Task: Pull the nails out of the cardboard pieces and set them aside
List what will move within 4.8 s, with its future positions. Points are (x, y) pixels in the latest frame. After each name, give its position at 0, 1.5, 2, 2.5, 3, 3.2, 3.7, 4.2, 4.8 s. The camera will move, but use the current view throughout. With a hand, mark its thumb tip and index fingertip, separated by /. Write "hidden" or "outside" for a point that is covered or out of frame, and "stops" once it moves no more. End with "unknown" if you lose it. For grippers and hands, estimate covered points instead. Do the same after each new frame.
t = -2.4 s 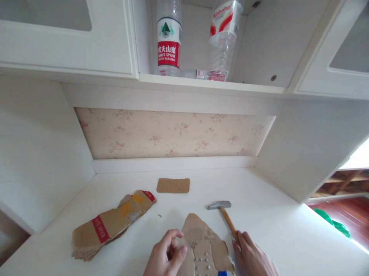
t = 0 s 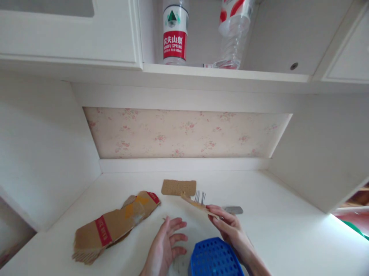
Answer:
nail-studded cardboard piece with yellow patch: (197, 204) (185, 213) (184, 213) (186, 215) (183, 213) (174, 206) (183, 214) (188, 217) (185, 214)
left hand: (171, 217)/(183, 221) (185, 216)/(184, 212) (184, 217)/(182, 211) (186, 217)/(184, 213) (183, 218)/(182, 215) (177, 216)/(177, 211) (182, 218)/(181, 215) (188, 221)/(188, 215) (186, 219)/(185, 213)
right hand: (213, 218)/(209, 211) (196, 217)/(191, 218) (193, 220)/(191, 217) (194, 223)/(192, 229) (195, 222)/(195, 236) (200, 215)/(196, 221) (203, 215)/(200, 211) (200, 213)/(195, 216) (205, 213)/(201, 204)

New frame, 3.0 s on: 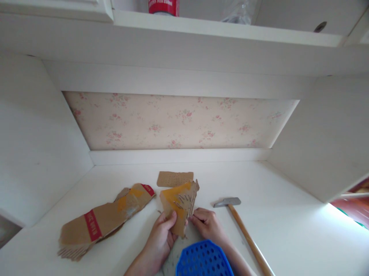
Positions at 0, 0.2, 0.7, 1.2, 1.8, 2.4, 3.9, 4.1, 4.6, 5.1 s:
nail-studded cardboard piece with yellow patch: (179, 205) (170, 198) (179, 206) (185, 208) (181, 206) (186, 208) (177, 204) (179, 206) (185, 211) (182, 207)
left hand: (178, 211)/(177, 208) (172, 209)/(172, 204) (177, 211)/(176, 208) (184, 215)/(184, 208) (181, 212)/(181, 206) (184, 217)/(184, 212) (176, 211)/(175, 209) (177, 212)/(177, 211) (183, 215)/(184, 217) (179, 212)/(181, 211)
right hand: (190, 215)/(191, 229) (196, 208)/(192, 213) (200, 208)/(196, 203) (196, 206)/(191, 208) (201, 206)/(198, 196) (196, 210)/(194, 223) (202, 211)/(195, 203) (203, 207)/(197, 206) (192, 213)/(188, 211) (198, 211)/(194, 208)

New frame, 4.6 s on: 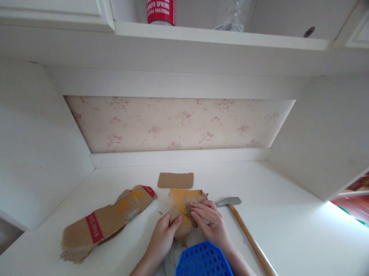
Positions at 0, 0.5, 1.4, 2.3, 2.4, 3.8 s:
nail-studded cardboard piece with yellow patch: (186, 211) (182, 208) (177, 207) (184, 210) (187, 211) (188, 209)
right hand: (193, 213)/(189, 211) (198, 211)/(194, 208) (194, 207)/(192, 219) (191, 215)/(189, 207) (190, 215)/(187, 209) (194, 218)/(186, 225)

